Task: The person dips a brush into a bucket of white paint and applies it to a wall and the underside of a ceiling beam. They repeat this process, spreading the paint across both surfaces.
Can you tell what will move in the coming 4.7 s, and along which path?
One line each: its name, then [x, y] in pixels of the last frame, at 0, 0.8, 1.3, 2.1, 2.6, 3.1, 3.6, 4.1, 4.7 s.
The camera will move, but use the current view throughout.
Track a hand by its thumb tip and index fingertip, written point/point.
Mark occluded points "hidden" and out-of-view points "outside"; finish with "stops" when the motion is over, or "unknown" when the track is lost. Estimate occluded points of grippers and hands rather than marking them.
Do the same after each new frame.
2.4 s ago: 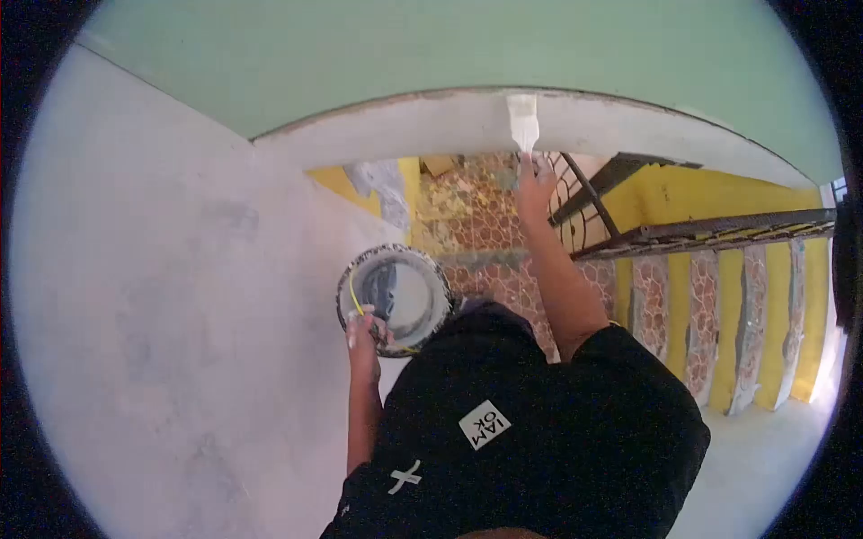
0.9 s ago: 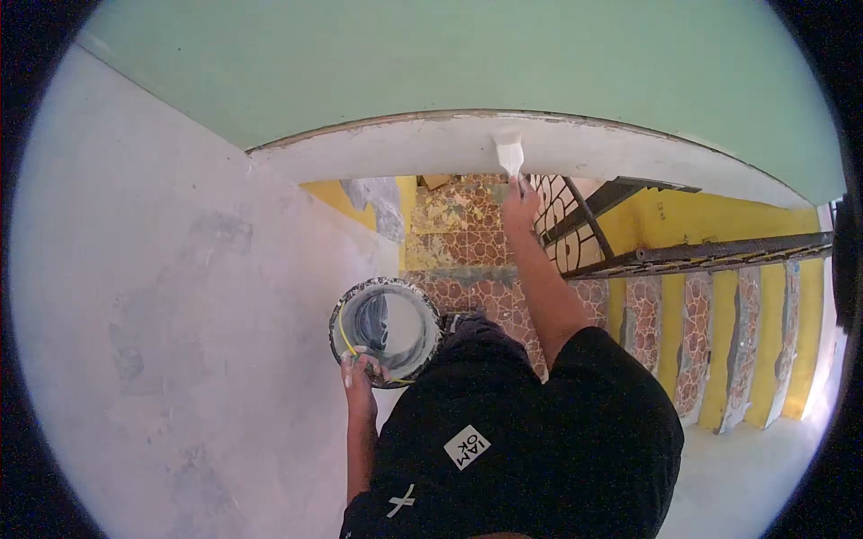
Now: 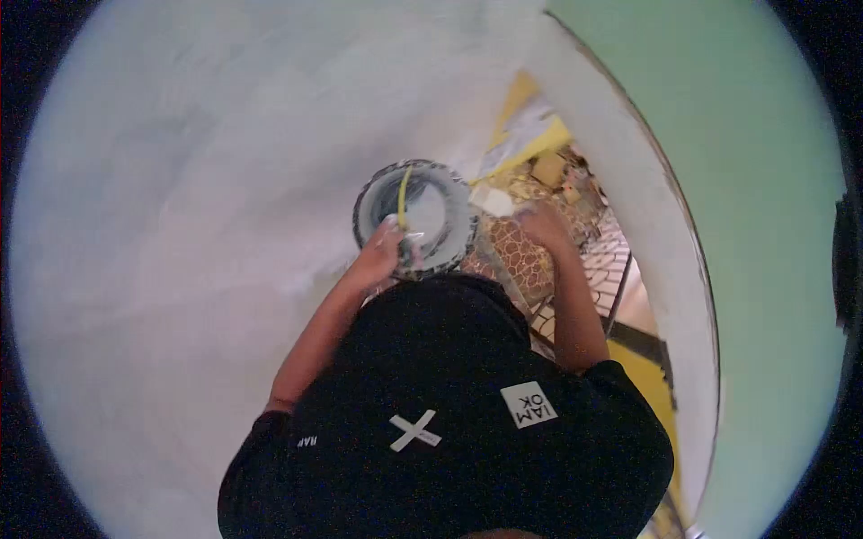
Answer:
white paintbrush: [499, 205] [443, 215] [414, 221] [512, 41] outside outside [488, 1] hidden hidden
left hand: [399, 228]/[409, 232] [434, 254]/[430, 229] [436, 247]/[426, 224] [408, 223]/[413, 208] [404, 225]/[410, 212] [408, 220]/[414, 209] [402, 223]/[411, 212] stops
right hand: [517, 215]/[523, 216] [432, 231]/[434, 217] [426, 230]/[432, 229] [529, 77]/[519, 72] [465, 35]/[463, 4] [479, 28]/[476, 1] [507, 27]/[506, 10] unknown

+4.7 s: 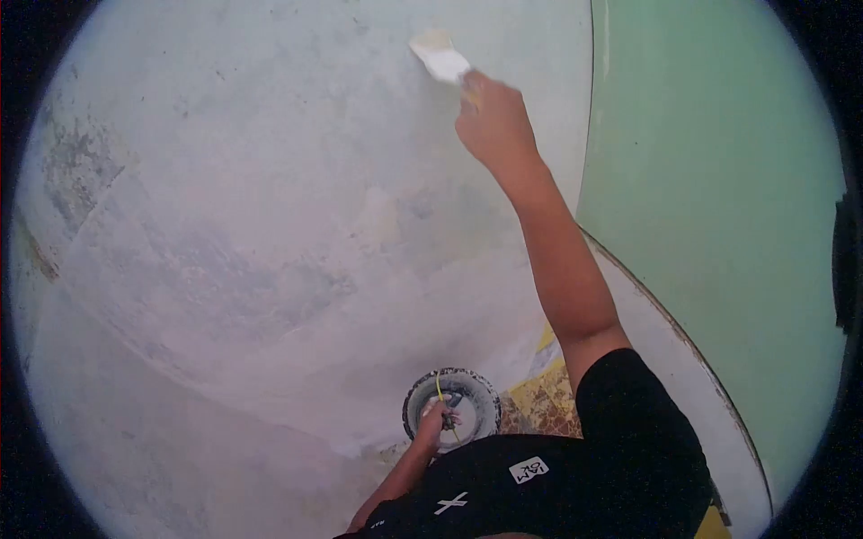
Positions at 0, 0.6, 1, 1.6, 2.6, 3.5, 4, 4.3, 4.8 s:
white paintbrush: [449, 66] [486, 26] [482, 223] [497, 105] [533, 228] [474, 395] [472, 386] [471, 381] [587, 221]
paint bucket with yellow handle: [452, 411] [450, 408] [448, 404] [458, 401] [462, 398] [452, 394] [442, 392] [449, 393] [470, 393]
left hand: [444, 408]/[450, 400] [441, 401]/[448, 399] [436, 401]/[443, 397] [442, 398]/[445, 393] [445, 404]/[449, 398] [450, 409]/[451, 399] [456, 409]/[457, 401] [456, 406]/[456, 399] [456, 393]/[461, 392]
right hand: [472, 100]/[469, 89] [505, 63]/[504, 47] [500, 247]/[497, 238] [518, 133]/[515, 124] [543, 248]/[545, 240] [486, 395]/[489, 392] [463, 406]/[462, 404] [486, 384]/[483, 387] [597, 243]/[593, 246]

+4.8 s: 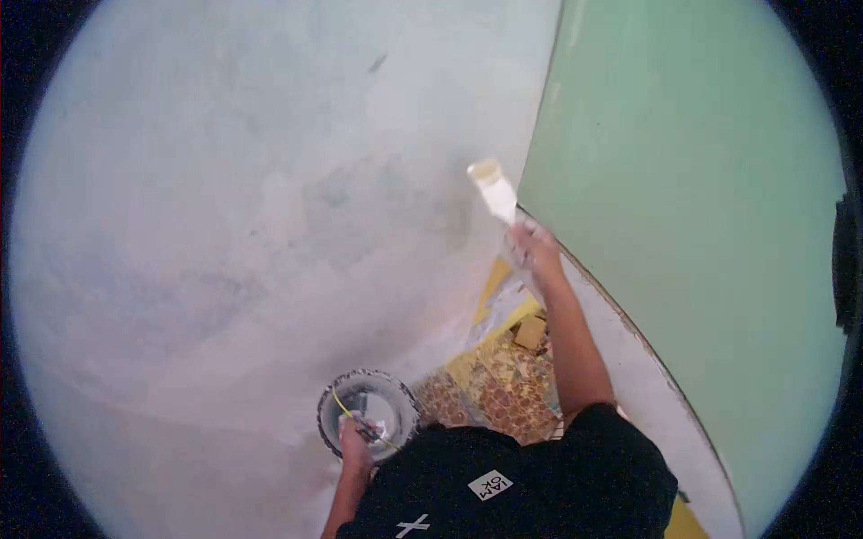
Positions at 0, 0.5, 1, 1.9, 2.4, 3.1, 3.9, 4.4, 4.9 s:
white paintbrush: [500, 198] [475, 127] [487, 76] outside [447, 266] [379, 415] [376, 423] [407, 383] [383, 349]
paint bucket with yellow handle: [368, 415] [362, 421] [368, 421] [362, 430] [360, 426] [356, 430] [358, 415] [375, 411] [370, 425]
left hand: [351, 417]/[358, 415] [341, 427]/[347, 423] [349, 423]/[353, 419] [343, 434]/[348, 430] [345, 432]/[346, 425] [349, 437]/[369, 429] [383, 423]/[383, 406] [366, 413]/[373, 405] [362, 414]/[370, 412]
right hand: [515, 228]/[510, 232] [493, 156]/[496, 150] [503, 117]/[505, 109] outside [463, 278]/[465, 268] [398, 413]/[395, 412] [386, 428]/[387, 429] [429, 384]/[422, 383] [408, 359]/[404, 344]

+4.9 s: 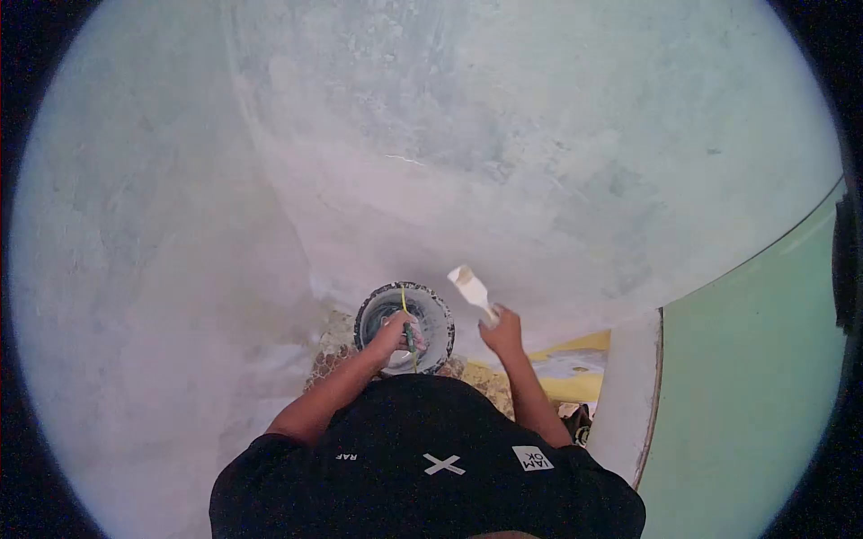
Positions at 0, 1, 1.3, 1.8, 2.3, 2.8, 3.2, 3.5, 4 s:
white paintbrush: [475, 292] [532, 117] [499, 152] [522, 83] [542, 118] [471, 123] [472, 114] [458, 171] [442, 274]
right hand: [483, 319]/[491, 306] [552, 117]/[575, 107] [521, 150]/[535, 139] [545, 79]/[552, 74] [557, 126]/[560, 121] [486, 122]/[483, 117] [462, 183]/[458, 165] [445, 238]/[448, 226] [452, 273]/[453, 270]

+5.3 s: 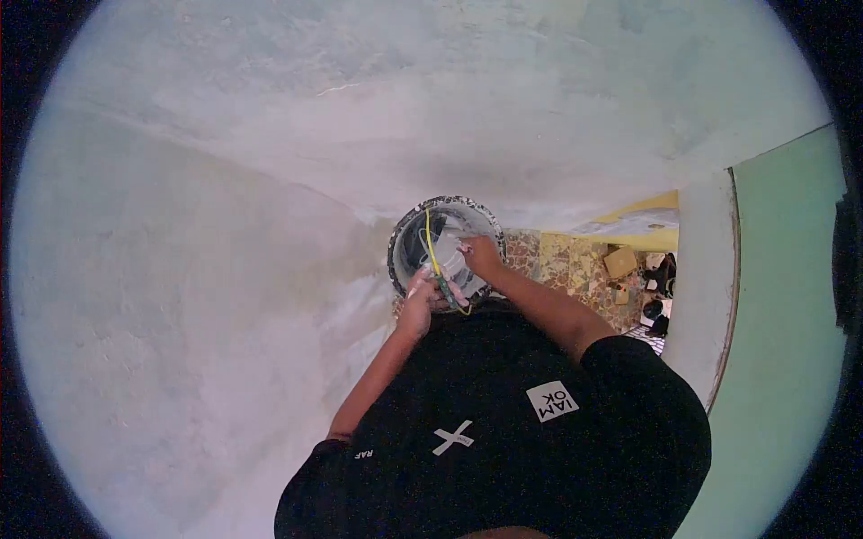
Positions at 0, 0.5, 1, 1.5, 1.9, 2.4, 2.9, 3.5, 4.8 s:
white paintbrush: [454, 251] [451, 231] [515, 173] [411, 24] hidden outside [65, 125] hidden [331, 178]
paint bucket with yellow handle: [446, 252] [444, 244] [441, 243] [434, 277] [424, 280] [423, 285] [422, 281] stops
left hand: [434, 279]/[444, 275] [423, 259]/[435, 259] [427, 240]/[444, 241] [435, 273]/[439, 270] [430, 272]/[434, 272] [430, 281]/[430, 275] [435, 277]/[434, 273] [438, 273]/[437, 265] [433, 267]/[434, 264]
right hand: [463, 249]/[466, 248] [454, 231]/[458, 236] [558, 187]/[553, 180] [628, 11]/[698, 71] unknown

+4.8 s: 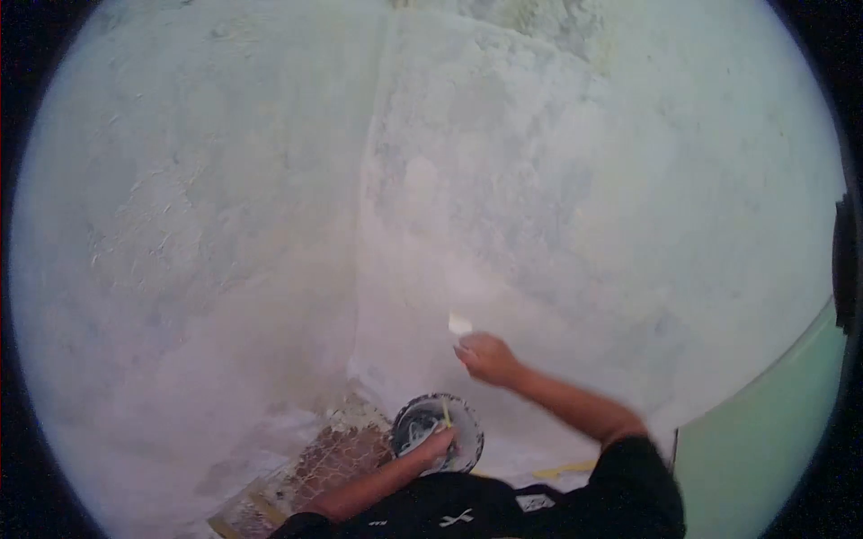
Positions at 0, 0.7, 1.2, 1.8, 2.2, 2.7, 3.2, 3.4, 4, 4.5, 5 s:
white paintbrush: [461, 329] [519, 467] [502, 462] [475, 403] [474, 404] [473, 406] [472, 408] [498, 417] [683, 285] [722, 151] [721, 147]
paint bucket with yellow handle: [437, 435] [464, 439] [468, 420] [481, 390] [475, 375] [477, 381] [482, 392] [488, 396] [492, 415] [484, 418] [483, 419]
left hand: [455, 430]/[455, 429] [477, 422]/[470, 433] [472, 396]/[468, 413] [476, 401]/[481, 402] [473, 414]/[487, 400] [479, 424]/[495, 409] [477, 411]/[481, 401] [481, 409]/[486, 400] [492, 419]/[496, 411] stops
right hand: [464, 360]/[457, 350] [530, 475]/[525, 476] [506, 486]/[505, 487] [470, 418]/[473, 418] [460, 405]/[467, 404] [456, 412]/[459, 409] [486, 419]/[488, 419] [515, 429]/[513, 429] [694, 314]/[692, 309] [741, 180]/[744, 165] [743, 175]/[744, 163]

